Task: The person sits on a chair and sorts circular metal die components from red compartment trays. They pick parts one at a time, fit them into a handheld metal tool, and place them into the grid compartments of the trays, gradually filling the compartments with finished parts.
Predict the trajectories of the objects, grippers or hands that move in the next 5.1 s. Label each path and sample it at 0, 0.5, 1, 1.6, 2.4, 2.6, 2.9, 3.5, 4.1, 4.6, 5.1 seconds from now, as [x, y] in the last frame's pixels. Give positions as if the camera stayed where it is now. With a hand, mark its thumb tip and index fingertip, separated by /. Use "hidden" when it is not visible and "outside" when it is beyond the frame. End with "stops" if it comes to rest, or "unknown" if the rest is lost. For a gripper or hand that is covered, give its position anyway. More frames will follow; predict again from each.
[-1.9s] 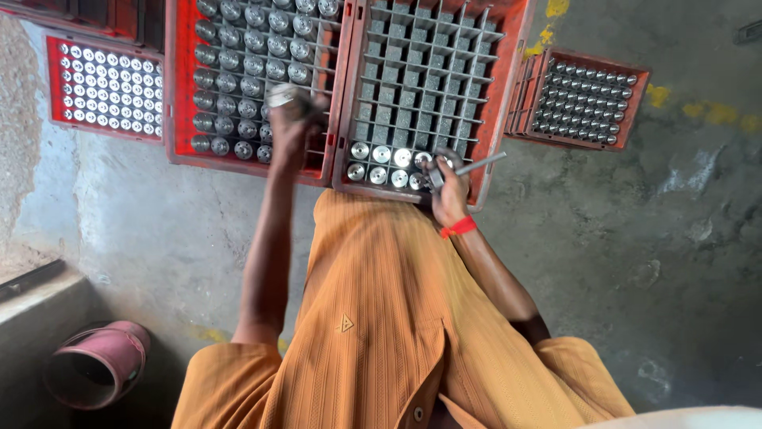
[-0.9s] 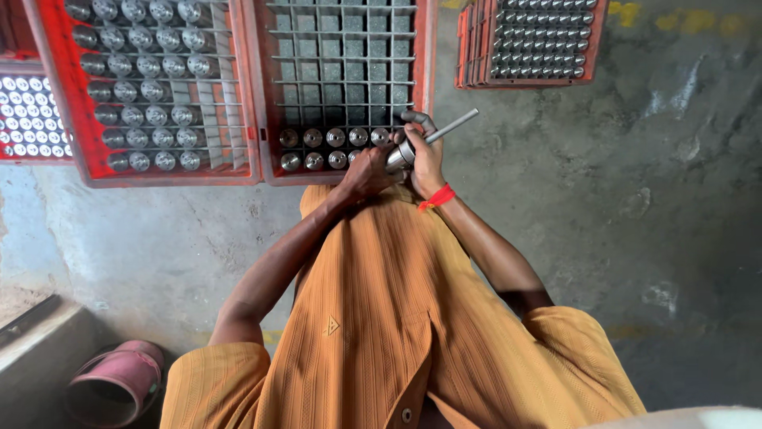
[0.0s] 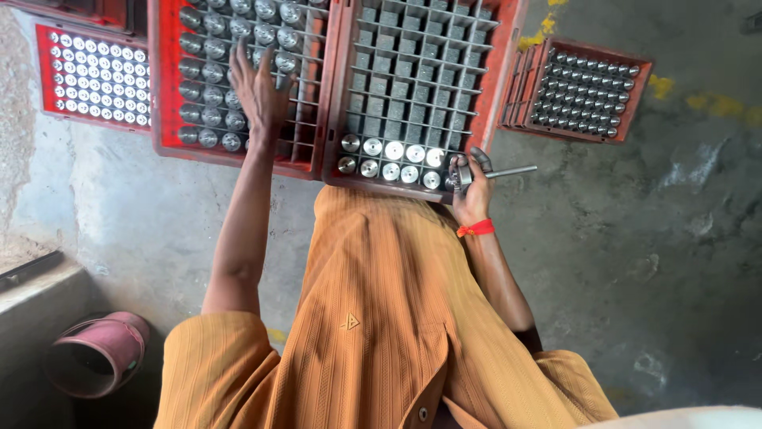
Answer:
metal tool with rod handle: [475, 174] [447, 171] [444, 151] [479, 149] [448, 169] [441, 165] [443, 147] [475, 151] [447, 162] [436, 161] [444, 162]
cylindrical metal die: [286, 62] [285, 83] [411, 171] [359, 130] [354, 122] stops
cylindrical metal die: [257, 104] [257, 104] [257, 104] [257, 104] [238, 99] [277, 97] [394, 161] [378, 137] [375, 126] stops
cylindrical metal die: [256, 125] [256, 125] [256, 125] [256, 125] [256, 125] [256, 125] [256, 125] [256, 125] [236, 122] [306, 119] [419, 179]
left hand: [294, 71]/[273, 46] [299, 98]/[299, 77] [416, 194]/[412, 178] [353, 149]/[353, 117] [258, 106]/[234, 91] [294, 99]/[290, 85] [399, 171]/[394, 157] [386, 158]/[376, 126] [275, 128]/[257, 123] [335, 121]/[324, 119] [421, 197]/[414, 179]
right hand: [471, 158]/[473, 151] [440, 158]/[441, 148] [424, 136]/[425, 128] [474, 131]/[476, 122] [440, 154]/[442, 146] [431, 151]/[433, 141] [430, 130]/[433, 123] [469, 132]/[471, 126] [440, 146]/[442, 140] [424, 146]/[425, 137] [427, 149]/[428, 142]

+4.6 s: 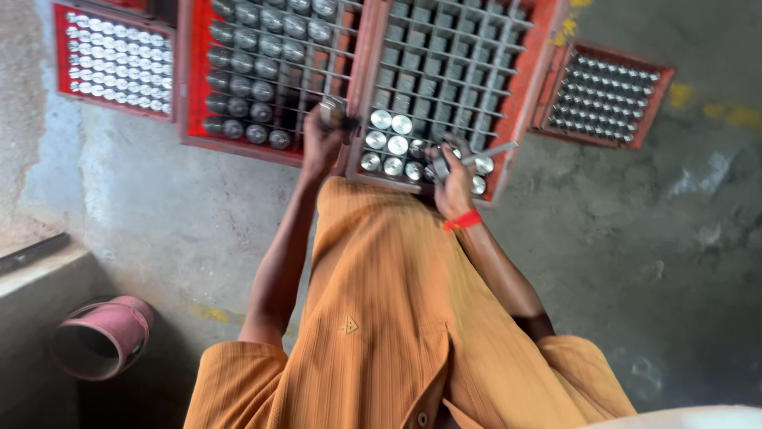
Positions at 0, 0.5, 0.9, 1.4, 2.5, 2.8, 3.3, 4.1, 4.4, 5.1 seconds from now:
metal tool with rod handle: [457, 162] [466, 163] [509, 161] [486, 172] [468, 165] [506, 163] [494, 179] [451, 164] [455, 153] [508, 168]
cylindrical metal die: [333, 114] [440, 179] [421, 131] stops
cylindrical metal die: [279, 139] [279, 139] [279, 139] [255, 134] [441, 180] [438, 162] [444, 133] stops
cylindrical metal die: [294, 51] [294, 51] [294, 51] [294, 51] [294, 51] [294, 51] [294, 51] [343, 108] [422, 168] [452, 140]
left hand: [358, 117]/[347, 114] [439, 197]/[433, 179] [403, 151]/[418, 127] [286, 141]/[271, 127] [439, 196]/[431, 178] [435, 175]/[433, 145] [349, 105]/[348, 109] [366, 113]/[362, 111] [423, 184]/[420, 167] [428, 151]/[454, 139]
right hand: [445, 146]/[447, 137] [450, 149]/[451, 142] [506, 143]/[508, 137] [479, 155]/[482, 149] [452, 147]/[453, 142] [500, 145]/[504, 135] [489, 163]/[492, 156] [442, 147]/[446, 140] [445, 135]/[447, 129] [504, 153]/[508, 145]

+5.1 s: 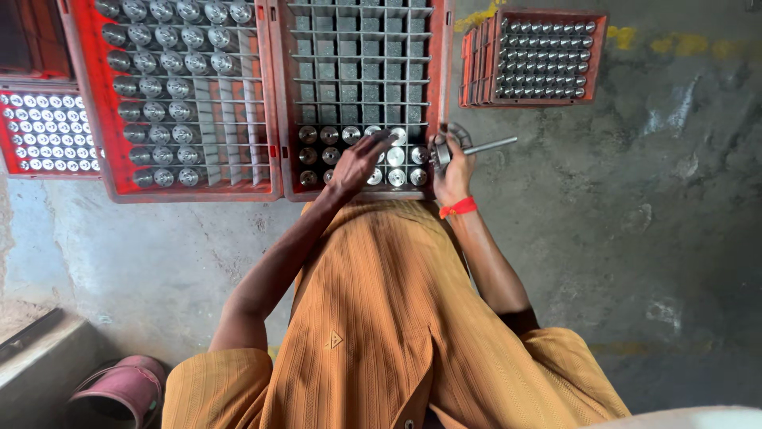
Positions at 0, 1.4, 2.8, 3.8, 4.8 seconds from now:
metal tool with rod handle: [456, 151] [401, 145] [428, 167] [420, 144] [428, 179]
cylindrical metal die: [196, 63] [372, 167] hidden hidden [421, 134]
cylindrical metal die: [223, 63] [223, 63] [212, 73] [371, 174] [308, 114]
left hand: [374, 152]/[395, 135] [379, 180]/[372, 154] [242, 71]/[219, 54] [383, 183]/[370, 156] [248, 38]/[218, 13]
right hand: [448, 137]/[450, 129] [385, 130]/[386, 123] [418, 151]/[418, 148] [408, 132]/[407, 123] [425, 161]/[428, 157]

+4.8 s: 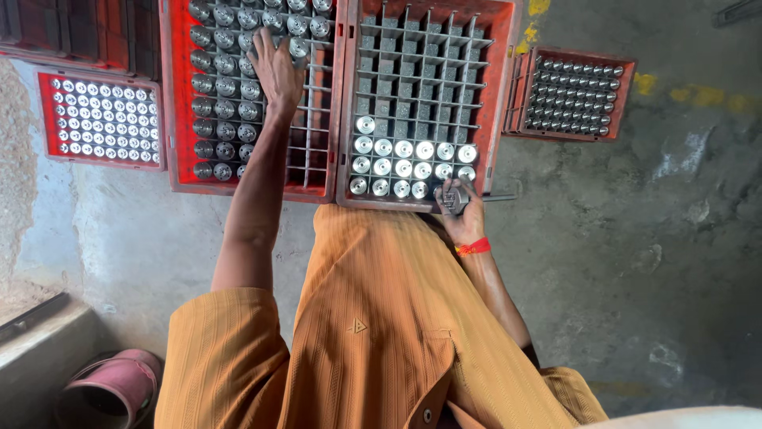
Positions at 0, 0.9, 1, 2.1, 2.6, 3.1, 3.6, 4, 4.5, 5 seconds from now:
metal tool with rod handle: [462, 198] [445, 169] [443, 168] [461, 187] [441, 169] [443, 170] [474, 168] [467, 187] [453, 185] [432, 159]
cylindrical metal die: [298, 48] [418, 184] [419, 188] [386, 126] stops
cylindrical metal die: [272, 46] [272, 46] [272, 46] [276, 46] [363, 141] [419, 191] [403, 130] stops
cylindrical metal die: [298, 24] [298, 24] [298, 24] [298, 24] [298, 24] [298, 24] [298, 24] [298, 24] [285, 56] [405, 179]
left hand: [311, 50]/[288, 24] [417, 198]/[414, 176] [423, 204]/[413, 185] [292, 49]/[266, 21] [372, 144]/[368, 122] [422, 210]/[415, 194] [383, 142]/[405, 124] [305, 33]/outside [305, 65]/[291, 42] [408, 195]/[405, 180]
right hand: [461, 180]/[464, 176] [431, 152]/[433, 146] [429, 157]/[429, 149] [453, 172]/[455, 167] [429, 156]/[430, 149] [428, 161]/[427, 153] [467, 155]/[470, 149] [459, 170]/[462, 165] [444, 172]/[447, 165] [415, 146]/[417, 139]

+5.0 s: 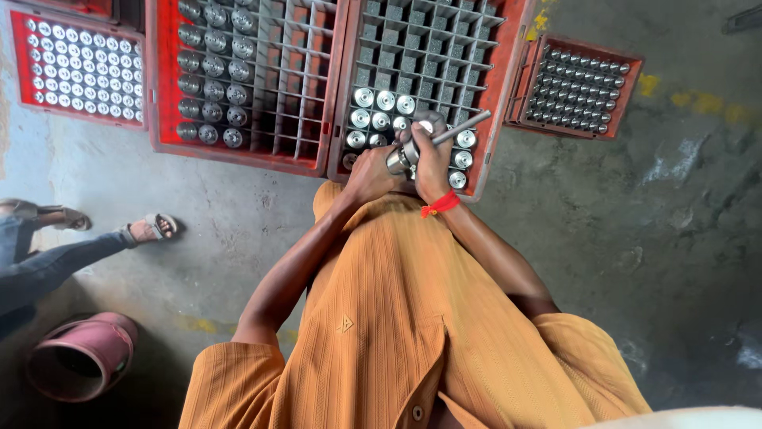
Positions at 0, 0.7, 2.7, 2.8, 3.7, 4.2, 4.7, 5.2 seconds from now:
metal tool with rod handle: [430, 141] [500, 141] hidden hidden [452, 149] [450, 151] stops
cylindrical metal die: [400, 160] [419, 126] hidden hidden [427, 109] stops
left hand: [402, 176]/[400, 160] [422, 139]/[418, 111] unknown
right hand: [413, 125]/[416, 118] [492, 122]/[497, 116] unknown

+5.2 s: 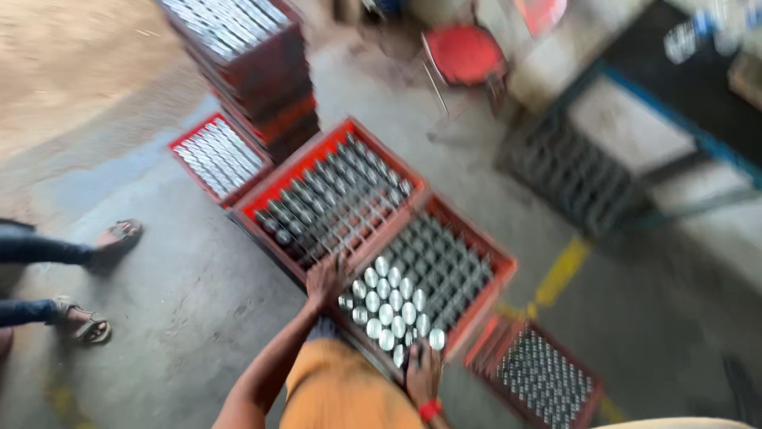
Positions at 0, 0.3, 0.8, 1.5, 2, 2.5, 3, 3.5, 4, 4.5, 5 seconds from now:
metal tool with rod handle: [417, 354] [419, 365] [447, 349] [417, 366] [425, 312] [458, 352] [455, 370] [436, 354] [434, 376] [428, 399] [427, 321]
cylindrical metal die: hidden [396, 200] [396, 200] [384, 204] [389, 310] [411, 327] [433, 315] [433, 315] [433, 315] [433, 315] hidden
cylindrical metal die: [406, 187] [406, 187] [406, 187] [406, 187] [406, 187] [406, 187] [406, 187] [406, 187] [406, 187] [392, 184] [388, 319]
left hand: [345, 254]/[343, 252] [341, 263]/[336, 265] [390, 210]/[390, 191] [394, 224]/[388, 202] [385, 323]/[390, 307] [406, 345]/[410, 317] [399, 292]/[404, 278] [351, 260]/[355, 245] [405, 198]/[407, 180] [402, 199]/[393, 179] [390, 329]/[389, 313]
right hand: [413, 346]/[419, 335] [416, 355]/[423, 347] [471, 342]/[457, 337] [422, 350]/[417, 345] [424, 294]/[429, 290] [458, 334]/[463, 331] [461, 352]/[463, 347] [438, 338]/[441, 335] [438, 358]/[442, 355] [430, 382]/[434, 377] [426, 302]/[430, 299]

